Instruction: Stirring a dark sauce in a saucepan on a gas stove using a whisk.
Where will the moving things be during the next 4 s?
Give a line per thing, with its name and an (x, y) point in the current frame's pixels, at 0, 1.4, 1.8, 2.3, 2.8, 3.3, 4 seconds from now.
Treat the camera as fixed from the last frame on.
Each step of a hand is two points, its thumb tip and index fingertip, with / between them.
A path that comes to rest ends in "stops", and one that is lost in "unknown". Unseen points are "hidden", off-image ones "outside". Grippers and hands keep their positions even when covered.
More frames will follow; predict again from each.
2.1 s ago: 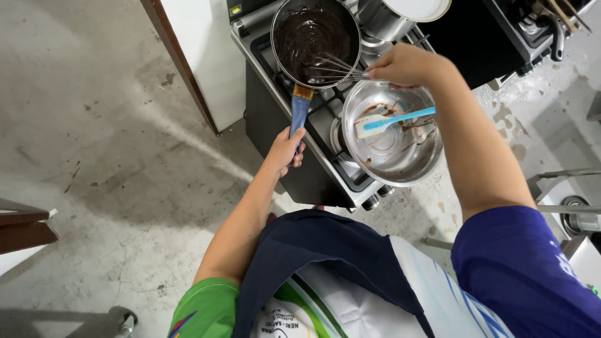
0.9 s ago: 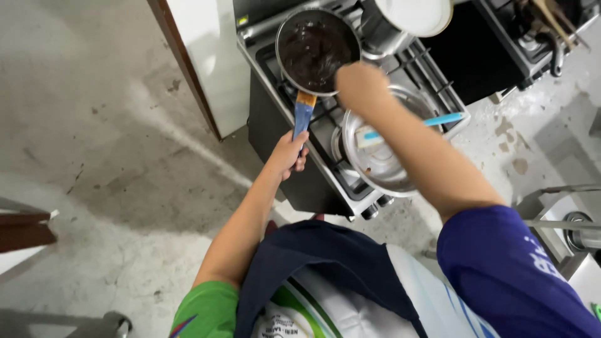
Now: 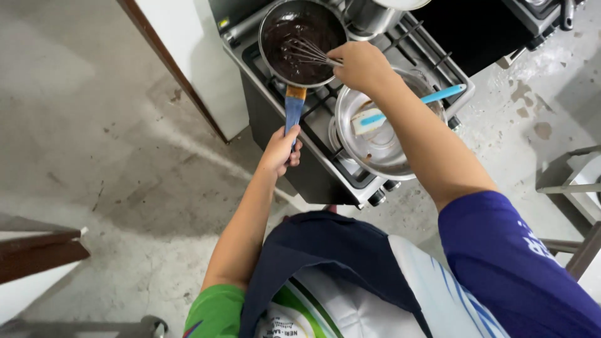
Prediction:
metal wire whisk: (325, 60) (345, 77) (326, 81) (309, 61) (321, 67) (326, 108) (387, 90)
saucepan with blue handle: (303, 43) (312, 48) (311, 48) (309, 42) (324, 51) (331, 58) (345, 64)
left hand: (297, 128)/(297, 136) (305, 133)/(303, 141) (300, 134)/(296, 141) (299, 136)/(290, 143) (301, 147)/(298, 146) (304, 148)/(298, 150) (312, 151)/(304, 156)
right hand: (340, 71)/(333, 62) (349, 81)/(353, 80) (328, 81)/(333, 86) (307, 69)/(308, 70) (316, 84)/(318, 82) (319, 119)/(323, 115) (390, 94)/(392, 92)

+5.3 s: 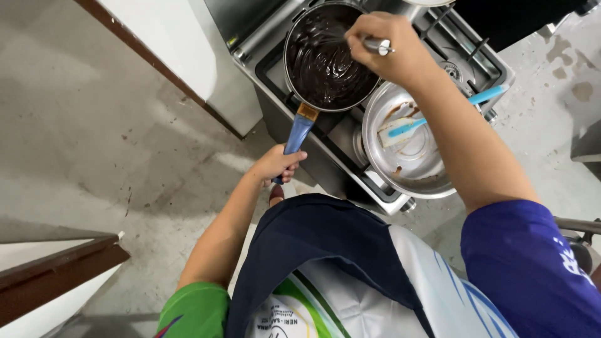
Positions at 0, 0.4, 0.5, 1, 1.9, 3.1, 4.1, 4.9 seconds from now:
metal wire whisk: (355, 40) (385, 48) (385, 52) (362, 61) (343, 90) (333, 115) (311, 108) (360, 44)
saucepan with blue handle: (333, 58) (329, 58) (329, 58) (331, 58) (330, 60) (330, 67) (332, 61) (312, 49)
left hand: (304, 155)/(294, 159) (301, 151)/(290, 156) (301, 151)/(290, 155) (301, 152)/(289, 159) (301, 153)/(290, 159) (307, 160)/(298, 166) (312, 144)/(306, 150) (291, 133)/(294, 144)
right hand: (354, 44)/(356, 44) (407, 5)/(409, 27) (411, 10)/(408, 29) (381, 50)/(374, 55) (342, 106)/(342, 100) (323, 138)/(327, 128) (311, 126)/(318, 112) (356, 47)/(364, 47)

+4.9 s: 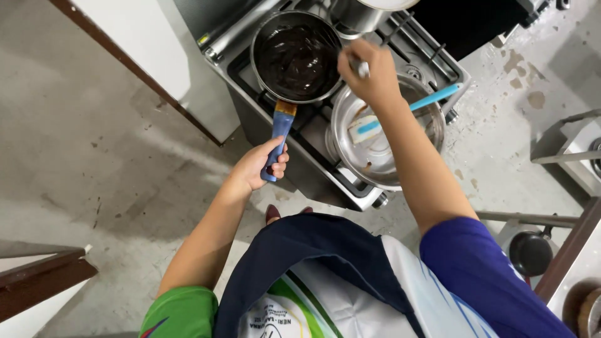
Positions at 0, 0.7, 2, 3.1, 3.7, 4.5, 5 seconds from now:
metal wire whisk: (346, 54) (335, 59) (337, 90) (311, 79) (294, 101) (286, 96) (327, 84)
right hand: (341, 58)/(349, 58) (343, 58)/(341, 60) (339, 85)/(342, 85) (310, 84)/(313, 83) (290, 96)/(297, 97) (282, 101)/(287, 96) (324, 80)/(329, 83)

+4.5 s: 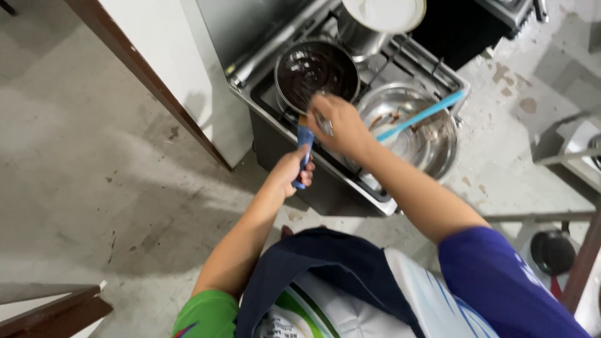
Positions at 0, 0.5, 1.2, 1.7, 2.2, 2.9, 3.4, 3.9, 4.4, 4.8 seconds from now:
metal wire whisk: (317, 105) (354, 89) (355, 58) (338, 39) (341, 49) (346, 62) (349, 84) (348, 57) (375, 76) (365, 63)
right hand: (314, 109)/(319, 105) (352, 86)/(356, 89) (351, 46)/(354, 50) (335, 38)/(337, 37) unknown

